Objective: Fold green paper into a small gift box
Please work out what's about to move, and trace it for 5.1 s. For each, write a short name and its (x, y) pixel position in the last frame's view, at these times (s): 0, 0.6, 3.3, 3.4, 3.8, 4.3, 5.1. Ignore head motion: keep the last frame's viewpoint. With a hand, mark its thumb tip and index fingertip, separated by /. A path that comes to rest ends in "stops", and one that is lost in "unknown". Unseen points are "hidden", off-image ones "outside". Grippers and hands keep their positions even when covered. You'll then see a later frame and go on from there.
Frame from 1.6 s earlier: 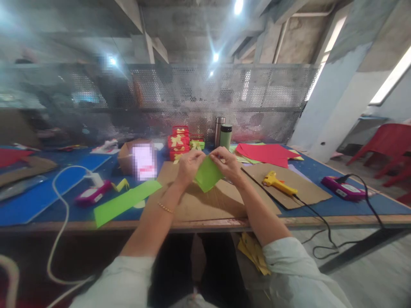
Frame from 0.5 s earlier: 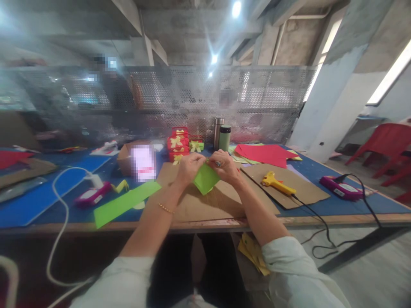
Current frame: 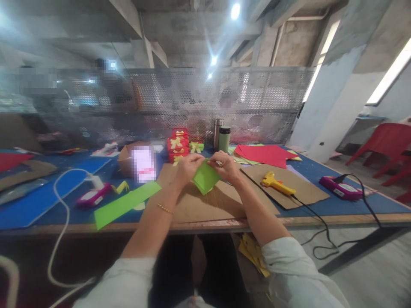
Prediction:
folded green paper box: (205, 177) (195, 159) (205, 183) (205, 188) (206, 192) (208, 193) (210, 195)
left hand: (204, 160)/(204, 162) (182, 147)/(184, 150) (201, 173)/(194, 175) (202, 179)/(193, 180) (202, 188)/(195, 184) unknown
right hand: (207, 162)/(210, 168) (210, 156)/(214, 165) (208, 174)/(214, 175) (210, 180)/(215, 181) (216, 189)/(217, 187) (234, 182)/(235, 183) (275, 187)/(279, 190)

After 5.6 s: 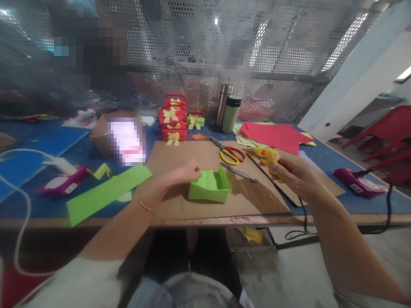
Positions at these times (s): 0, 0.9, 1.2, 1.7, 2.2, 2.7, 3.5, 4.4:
yellow hot glue gun: (271, 171) (224, 166) (224, 165) (224, 165) (224, 166) (230, 166) stops
left hand: (197, 176)/(194, 179) (202, 174)/(194, 177) (201, 174)/(195, 177) (201, 174)/(195, 177) (201, 175)/(194, 177) (201, 171)/(195, 177) (203, 177)/(203, 179) (202, 177)/(203, 179)

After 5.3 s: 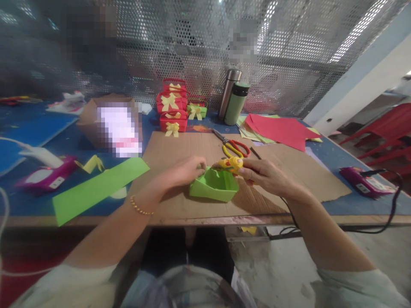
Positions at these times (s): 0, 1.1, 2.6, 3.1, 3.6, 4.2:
yellow hot glue gun: (236, 165) (239, 164) (304, 172) stops
right hand: (235, 169)/(238, 179) (239, 168)/(243, 179) (253, 170)/(248, 173) (218, 172)/(215, 175) (216, 174)/(213, 177) (218, 176)/(211, 179)

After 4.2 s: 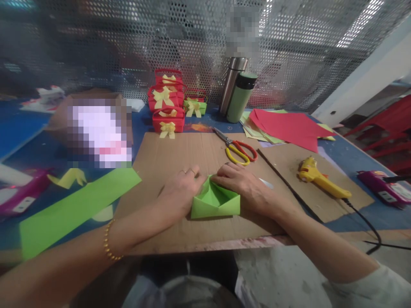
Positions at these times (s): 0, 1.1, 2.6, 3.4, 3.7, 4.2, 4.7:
left hand: (201, 184)/(202, 185) (201, 186)/(204, 189) (207, 188)/(208, 186) (199, 193)/(211, 191) (201, 193)/(210, 193) (196, 175)/(196, 179) (198, 180)/(194, 179)
right hand: (222, 187)/(214, 190) (219, 187)/(210, 190) (224, 182)/(220, 188) (219, 182)/(219, 179) (218, 188)/(210, 191) stops

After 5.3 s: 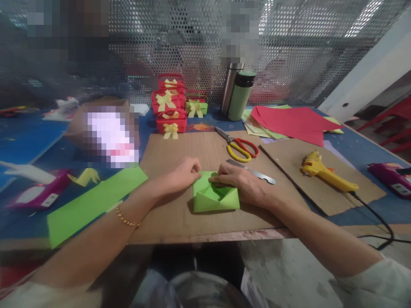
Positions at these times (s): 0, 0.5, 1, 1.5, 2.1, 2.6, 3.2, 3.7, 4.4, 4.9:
left hand: (200, 175)/(197, 177) (193, 180)/(194, 180) (194, 176)/(195, 178) (203, 178)/(197, 179) (207, 179)/(202, 178) (207, 179)/(202, 178) (207, 179)/(202, 179) (205, 179)/(203, 179) (194, 177)/(193, 182) (193, 178)/(200, 183)
right hand: (220, 186)/(210, 187) (220, 186)/(209, 186) (221, 186)/(209, 185) (221, 186)/(209, 186) (223, 181)/(215, 186) (230, 171)/(228, 173) (227, 172)/(223, 177) (230, 176)/(227, 179) (231, 176)/(229, 183) (230, 177)/(218, 179)

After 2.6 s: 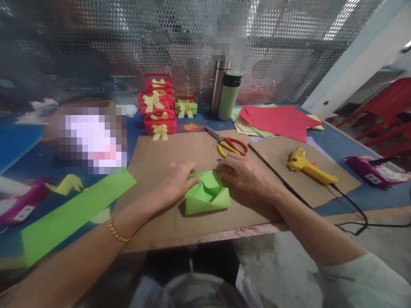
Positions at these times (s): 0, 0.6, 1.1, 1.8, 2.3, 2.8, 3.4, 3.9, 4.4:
left hand: (199, 180)/(194, 179) (199, 180)/(194, 181) (197, 180)/(194, 181) (186, 179)/(184, 185) (185, 180)/(192, 184) (193, 179)/(191, 188) (189, 182)/(190, 191) (195, 186)/(199, 186) (183, 177)/(193, 174)
right hand: (221, 171)/(219, 173) (219, 172)/(215, 177) (222, 176)/(218, 179) (222, 176)/(220, 183) (221, 177)/(209, 179) (220, 179)/(211, 184) (221, 183)/(211, 190) (220, 185)/(206, 187) (215, 187)/(207, 191)

